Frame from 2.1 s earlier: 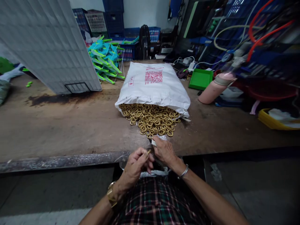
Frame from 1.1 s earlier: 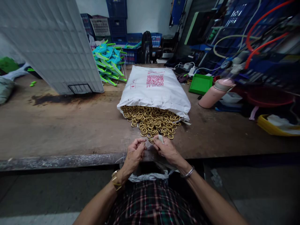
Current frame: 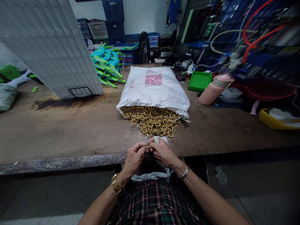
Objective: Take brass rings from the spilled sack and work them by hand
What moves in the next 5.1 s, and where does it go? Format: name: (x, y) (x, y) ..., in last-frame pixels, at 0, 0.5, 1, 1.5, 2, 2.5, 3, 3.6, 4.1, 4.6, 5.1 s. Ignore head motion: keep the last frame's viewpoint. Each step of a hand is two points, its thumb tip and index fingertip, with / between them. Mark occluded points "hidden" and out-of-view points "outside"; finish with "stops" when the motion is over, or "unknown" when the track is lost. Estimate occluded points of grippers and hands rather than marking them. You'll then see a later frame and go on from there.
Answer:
small white-handled knife: (157, 140) (156, 144) (154, 148) (151, 149) (147, 131) (144, 129) (148, 140) (153, 141) (156, 142) (150, 149) (151, 144)
brass ring: (149, 147) (149, 147) (148, 145) (147, 147) (139, 148) (133, 151) hidden hidden hidden hidden hidden
brass ring: hidden hidden hidden hidden hidden hidden (143, 142) (146, 145) (148, 147) (146, 148) (147, 149)
left hand: (148, 146)/(149, 146) (149, 146)/(148, 151) (147, 146)/(146, 150) (147, 147)/(146, 152) (138, 144)/(141, 148) (133, 142)/(134, 148) (143, 140)/(143, 144) (147, 144)/(147, 147) (148, 147)/(147, 151) (147, 146)/(146, 150) (146, 149)/(144, 154)
right hand: (149, 142)/(149, 144) (149, 143)/(152, 149) (152, 148)/(152, 151) (153, 152)/(148, 150) (147, 134)/(147, 132) (146, 131)/(145, 131) (147, 142)/(146, 143) (146, 141)/(149, 147) (148, 143)/(150, 149) (152, 152)/(148, 152) (153, 149)/(149, 146)

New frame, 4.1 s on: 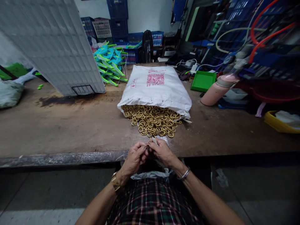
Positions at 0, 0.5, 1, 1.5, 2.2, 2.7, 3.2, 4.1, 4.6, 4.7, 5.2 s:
small white-handled knife: (155, 141) (150, 148) (151, 143) (153, 139) (156, 141) (154, 141) (153, 143) (149, 148) (152, 139) stops
brass ring: (147, 146) (146, 146) (146, 148) (136, 159) hidden hidden hidden hidden hidden hidden hidden
brass ring: hidden hidden hidden hidden (148, 145) (146, 145) (146, 146) (144, 147) (145, 146) (140, 149) (136, 152)
left hand: (147, 145)/(146, 150) (146, 145)/(145, 149) (146, 148)/(144, 153) (140, 148)/(142, 147) (146, 143)/(147, 144) (146, 144)/(145, 147) (146, 145)/(146, 151) (145, 145)/(144, 149) (143, 146)/(143, 151) (141, 145)/(143, 150) (139, 143)/(140, 145)
right hand: (148, 142)/(149, 148) (152, 151)/(148, 151) (153, 148)/(149, 145) (155, 141)/(153, 139) (148, 142)/(152, 145) (147, 140)/(148, 147) (147, 142)/(149, 147) (151, 151)/(148, 151) (152, 141)/(151, 140) (151, 139)/(151, 137) (153, 140)/(151, 140)

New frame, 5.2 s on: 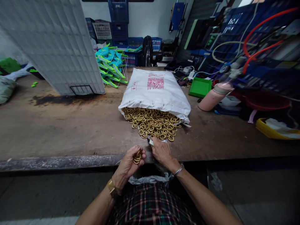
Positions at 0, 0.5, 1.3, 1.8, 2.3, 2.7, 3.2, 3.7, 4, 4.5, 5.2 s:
small white-handled knife: (151, 142) (155, 143) (154, 143) (154, 147) (149, 150) (150, 142) (141, 133) (146, 133) (151, 140) (153, 151) (155, 148)
brass ring: (148, 143) (147, 148) (147, 148) (146, 147) (145, 149) (151, 176) (138, 179) hidden hidden hidden hidden
brass ring: hidden hidden hidden hidden hidden hidden hidden hidden (145, 140) (146, 151) (148, 151)
left hand: (141, 146)/(141, 149) (144, 144)/(144, 145) (148, 148)/(147, 151) (145, 147)/(144, 151) (146, 147)/(144, 152) (150, 171)/(148, 175) (142, 168)/(140, 168) (142, 168)/(141, 168) (146, 168)/(147, 175) (146, 150)/(145, 154) (149, 151)/(149, 156)
right hand: (153, 144)/(151, 143) (148, 145)/(150, 149) (148, 144)/(150, 150) (151, 147)/(150, 150) (151, 154)/(147, 152) (152, 144)/(148, 142) (143, 135)/(143, 133) (146, 135)/(144, 133) (149, 140)/(147, 141) (149, 151)/(148, 154) (148, 147)/(150, 154)

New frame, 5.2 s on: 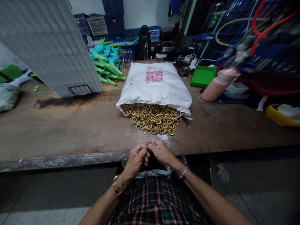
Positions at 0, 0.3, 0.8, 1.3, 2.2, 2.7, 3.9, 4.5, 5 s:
small white-handled knife: (154, 143) (155, 144) (149, 147) (149, 143) (145, 130) (149, 140) (152, 138) (151, 138) (145, 145)
brass ring: (147, 147) (147, 146) (144, 146) (145, 148) (131, 143) (132, 150) hidden hidden hidden
left hand: (148, 147)/(148, 152) (146, 146)/(146, 150) (145, 145)/(145, 150) (145, 148)/(145, 154) (131, 139)/(131, 142) (134, 139)/(134, 142) (145, 144)/(147, 143) (140, 143)/(139, 146) (138, 142)/(138, 145)
right hand: (147, 143)/(149, 149) (151, 144)/(150, 149) (152, 151)/(148, 150) (152, 147)/(149, 146) (145, 132)/(146, 130) (144, 140)/(144, 140) (143, 138)/(146, 141) (144, 138)/(146, 144) (148, 148)/(143, 147)

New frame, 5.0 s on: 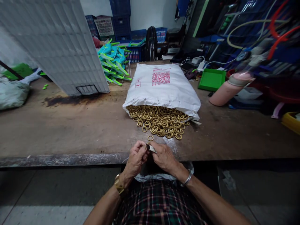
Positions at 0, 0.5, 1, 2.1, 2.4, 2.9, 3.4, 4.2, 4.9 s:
small white-handled knife: (152, 148) (151, 148) (151, 147) (155, 144) (156, 150) (138, 165) (133, 169) (136, 173) (137, 171)
brass ring: hidden hidden hidden (137, 157) (136, 154) (132, 132) (132, 129) hidden hidden
brass ring: (148, 146) (148, 146) (147, 146) (141, 145) (139, 144) (131, 128) (130, 125) hidden hidden
left hand: (146, 145)/(145, 148) (146, 146)/(144, 148) (146, 146)/(144, 149) (140, 142)/(139, 148) (139, 142)/(141, 140) (131, 123)/(130, 125) (130, 121)/(129, 124) (141, 122)/(141, 127) (151, 131)/(151, 135)
right hand: (155, 152)/(150, 150) (157, 152)/(150, 150) (156, 152)/(149, 148) (150, 142)/(149, 146) (149, 146)/(148, 149) (132, 164)/(128, 159) (131, 168)/(126, 159) (129, 174)/(126, 173) (130, 170)/(127, 171)

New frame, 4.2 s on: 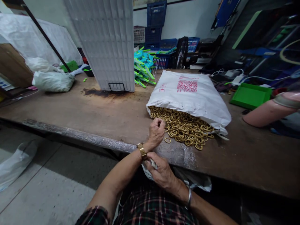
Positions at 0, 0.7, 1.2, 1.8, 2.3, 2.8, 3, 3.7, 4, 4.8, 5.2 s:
small white-handled knife: (153, 164) (155, 163) (164, 147) (160, 149) (157, 148) (151, 149) (146, 145) (142, 152) (146, 153) (146, 161) (167, 147)
left hand: (165, 121)/(164, 125) (173, 131)/(173, 134) (165, 109)/(162, 111) (165, 107)/(162, 110) (151, 103)/(149, 107) (151, 107)/(152, 109) (159, 114)/(159, 116) (167, 119)/(165, 121) (163, 115)/(160, 115) (152, 116)/(149, 116) (149, 125)/(147, 119)
right hand: (147, 163)/(144, 161) (148, 159)/(145, 160) (152, 145)/(152, 138) (152, 148)/(144, 148) (148, 148)/(142, 152) (149, 145)/(144, 135) (147, 145)/(142, 134) (144, 153)/(137, 143) (148, 153)/(139, 140) (147, 163)/(138, 152) (165, 149)/(160, 142)

